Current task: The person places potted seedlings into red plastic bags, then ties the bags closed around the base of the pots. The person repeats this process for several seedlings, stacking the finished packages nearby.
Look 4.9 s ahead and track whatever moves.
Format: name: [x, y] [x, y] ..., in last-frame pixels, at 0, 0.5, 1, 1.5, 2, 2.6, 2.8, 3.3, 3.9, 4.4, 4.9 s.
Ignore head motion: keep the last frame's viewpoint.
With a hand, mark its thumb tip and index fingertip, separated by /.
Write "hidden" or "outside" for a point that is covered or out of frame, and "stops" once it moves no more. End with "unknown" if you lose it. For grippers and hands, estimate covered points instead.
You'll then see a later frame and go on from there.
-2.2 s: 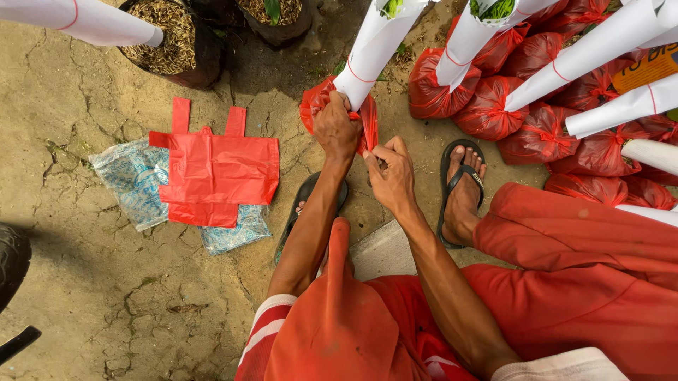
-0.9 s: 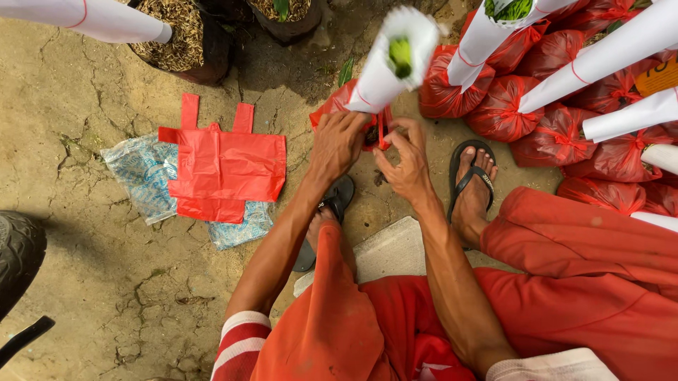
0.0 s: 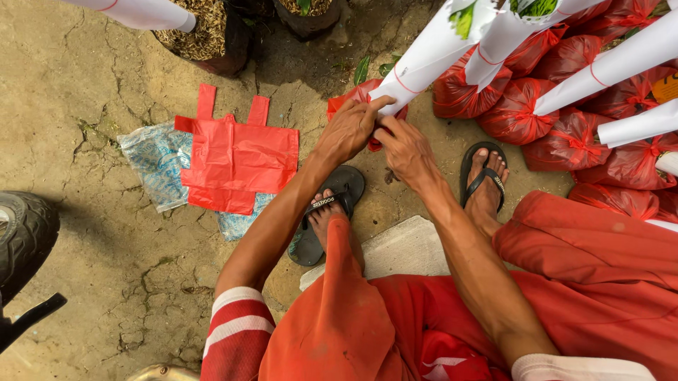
paper-wrapped seedling in red bag: [371, 102] [378, 106] [374, 114] [375, 110] [371, 106] [374, 131] [372, 136] [375, 141] [376, 130] stops
left hand: [378, 122]/[388, 97] [379, 133]/[377, 105] [373, 137]/[365, 122] [376, 138]/[372, 129] [379, 131]/[365, 135] [373, 158]/[362, 162] [371, 163]/[361, 164] [376, 167]/[367, 168] [384, 157]/[379, 152] [378, 152]/[365, 147] [376, 158]/[372, 149]
right hand: [387, 141]/[377, 135] [387, 130]/[386, 123] [382, 126]/[383, 124] [385, 130]/[376, 136] [383, 123]/[384, 118] [394, 119]/[397, 103] [393, 123]/[395, 110] [394, 122]/[399, 114] [391, 160]/[398, 156] [388, 157]/[392, 153] [388, 164]/[383, 156]

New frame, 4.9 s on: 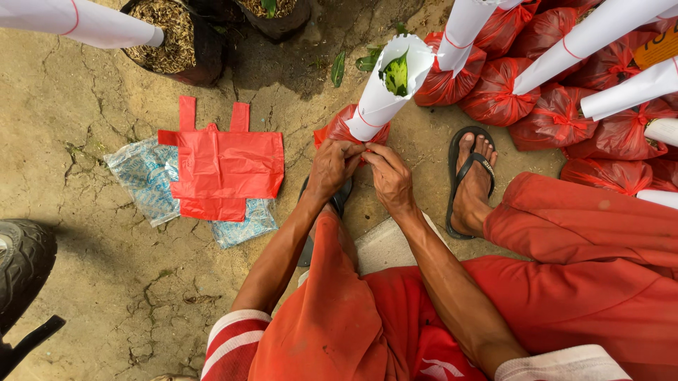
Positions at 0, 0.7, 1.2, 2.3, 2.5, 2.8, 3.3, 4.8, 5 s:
paper-wrapped seedling in red bag: [356, 125] [356, 130] [351, 130] [350, 144] [341, 126] [375, 54] outside hidden hidden
left hand: [360, 154]/[355, 145] [361, 154]/[345, 156] [356, 161]/[355, 155] [328, 149]/[320, 127] [320, 142]/[313, 124] [309, 122]/[303, 81] [430, 99]/[439, 78] [273, 178]/[242, 170] [258, 172]/[251, 174]
right hand: [372, 159]/[366, 152] [371, 149]/[369, 148] [368, 152]/[369, 147] [337, 185]/[384, 124] [331, 160]/[371, 99] [368, 125]/[424, 2] [623, 207]/outside [444, 182]/[457, 167] [452, 181]/[462, 168]

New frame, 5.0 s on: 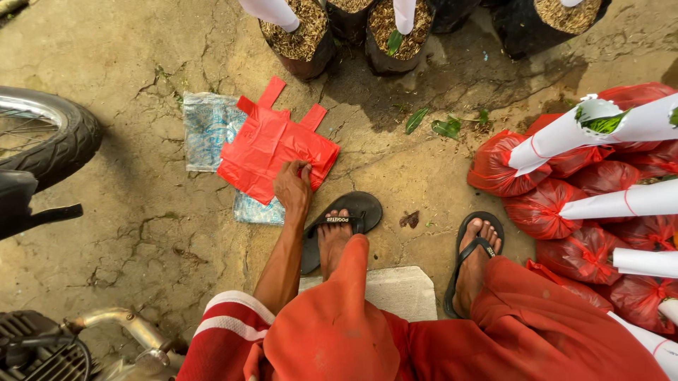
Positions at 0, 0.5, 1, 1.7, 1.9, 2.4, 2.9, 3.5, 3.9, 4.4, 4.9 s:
red plastic bag: [282, 151] [329, 140] [329, 139] [236, 127] [115, 157] [292, 130] [380, 143] [411, 159] [412, 162] [396, 138] [390, 148]
stack of flat red plastic bags: [271, 151] [271, 151] [271, 151] [302, 146] [280, 152] [269, 153] stops
left hand: [311, 165]/[304, 162] [323, 142]/[319, 147] [332, 144]/[333, 145] [215, 140]/[224, 147] [98, 195]/[102, 164] [250, 133]/[266, 114] [306, 135]/[304, 135] [398, 155]/[397, 156] [413, 169]/[409, 169] [387, 147]/[387, 146] [351, 128]/[356, 137]
right hand: [470, 257]/[482, 251] [482, 265]/[489, 262] [477, 235]/[483, 241] [316, 168]/[335, 140] [291, 196]/[296, 170] [371, 147]/[333, 142] [428, 153]/[415, 152] [411, 149]/[410, 145] [420, 150]/[413, 148] [412, 157]/[410, 156] [421, 148]/[440, 146]

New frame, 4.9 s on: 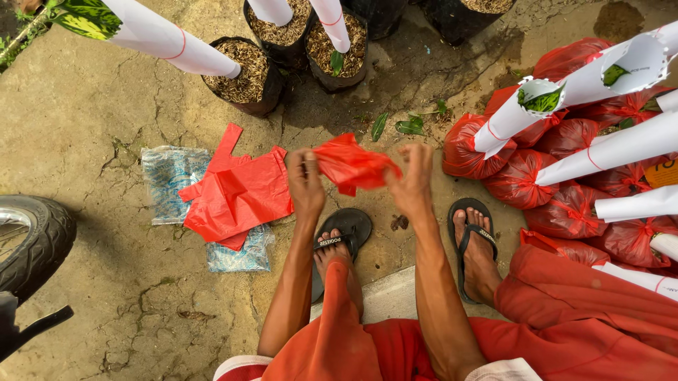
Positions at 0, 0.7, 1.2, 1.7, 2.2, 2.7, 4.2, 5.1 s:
paper-wrapped seedling in black pot: [337, 49] [337, 49] [337, 49] [337, 49] [337, 49] [338, 56] [367, 129] [381, 121]
red plastic bag: [353, 166] [351, 182] [348, 186] [351, 178] [366, 176] [365, 164] [327, 145] [332, 124]
left hand: [310, 154]/[318, 161] [316, 175]/[305, 162] [311, 172]/[303, 158] [316, 170]/[308, 154] [341, 185]/[343, 165] [338, 176]/[342, 163] [349, 176]/[340, 171] [323, 170]/[317, 166]
right hand: [382, 158]/[400, 153] [376, 171]/[368, 175] [378, 177]/[377, 166] [382, 169]/[388, 165] [373, 156]/[381, 148] [360, 72]/[358, 78] [398, 156]/[395, 162] [395, 152]/[380, 149]

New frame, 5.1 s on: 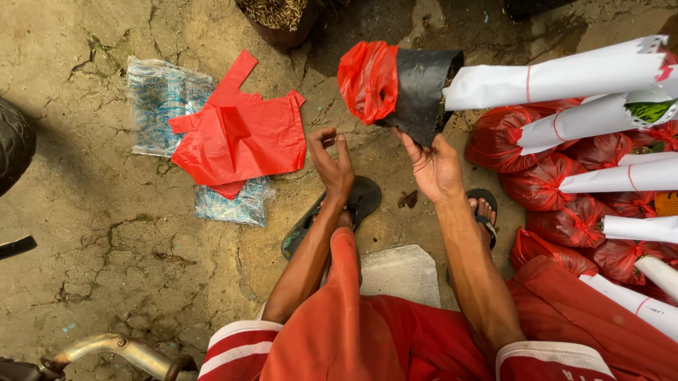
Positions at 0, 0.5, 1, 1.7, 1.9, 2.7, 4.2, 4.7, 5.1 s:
paper-wrapped seedling in black pot: [427, 92] [415, 97] [405, 91] [394, 117] [388, 151] [388, 150] [382, 133] [378, 151] [376, 144]
red plastic bag: [368, 80] [353, 89] [344, 85] [331, 123] [335, 142] [382, 111] [351, 152] [375, 121] [381, 114]
left hand: [344, 133]/[338, 125] [356, 122]/[354, 108] [376, 138]/[376, 140] [336, 148]/[341, 143] [324, 104]/[331, 103] [375, 101]/[375, 101] [341, 117]/[340, 129] [359, 133]/[352, 126] [346, 128]/[331, 140]
right hand: [430, 131]/[414, 124] [426, 133]/[407, 129] [414, 130]/[409, 136] [420, 151]/[411, 140] [426, 164]/[419, 165] [424, 159]/[426, 165] [419, 132]/[413, 136] [410, 134]/[411, 140] [414, 140]/[415, 140]

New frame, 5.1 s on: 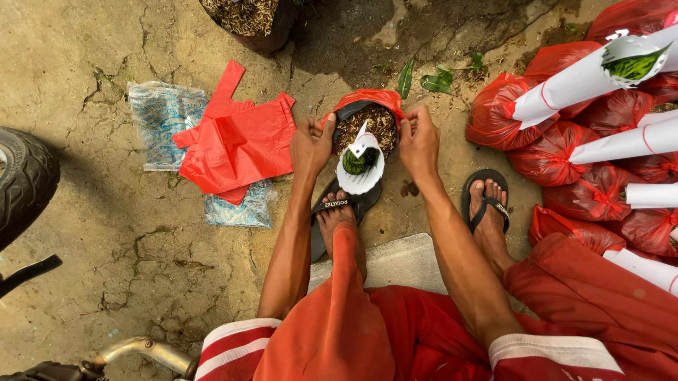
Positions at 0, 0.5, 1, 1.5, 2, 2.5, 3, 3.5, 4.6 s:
paper-wrapped seedling in black pot: [366, 131] [373, 132] [379, 141] [376, 146] [380, 135] [359, 130] [384, 118] [379, 130] [403, 131]
red plastic bag: [366, 101] [345, 122] [374, 165] [369, 125] [370, 160] [351, 113] [358, 125] [354, 124] [374, 127]
left hand: [332, 120]/[322, 134] [353, 132]/[342, 139] [334, 133]/[323, 140] [347, 151]/[332, 159] [353, 129]/[342, 129] [321, 148]/[315, 133] [334, 141]/[333, 140] [335, 147]/[337, 147] [342, 136]/[349, 138]
right hand: [403, 121]/[405, 121] [406, 127]/[414, 134] [417, 138]/[431, 141] [424, 136]/[424, 139] [422, 130]/[432, 116] [372, 146]/[370, 142] [404, 136]/[397, 132] [402, 145]/[406, 147] [413, 151]/[420, 162]

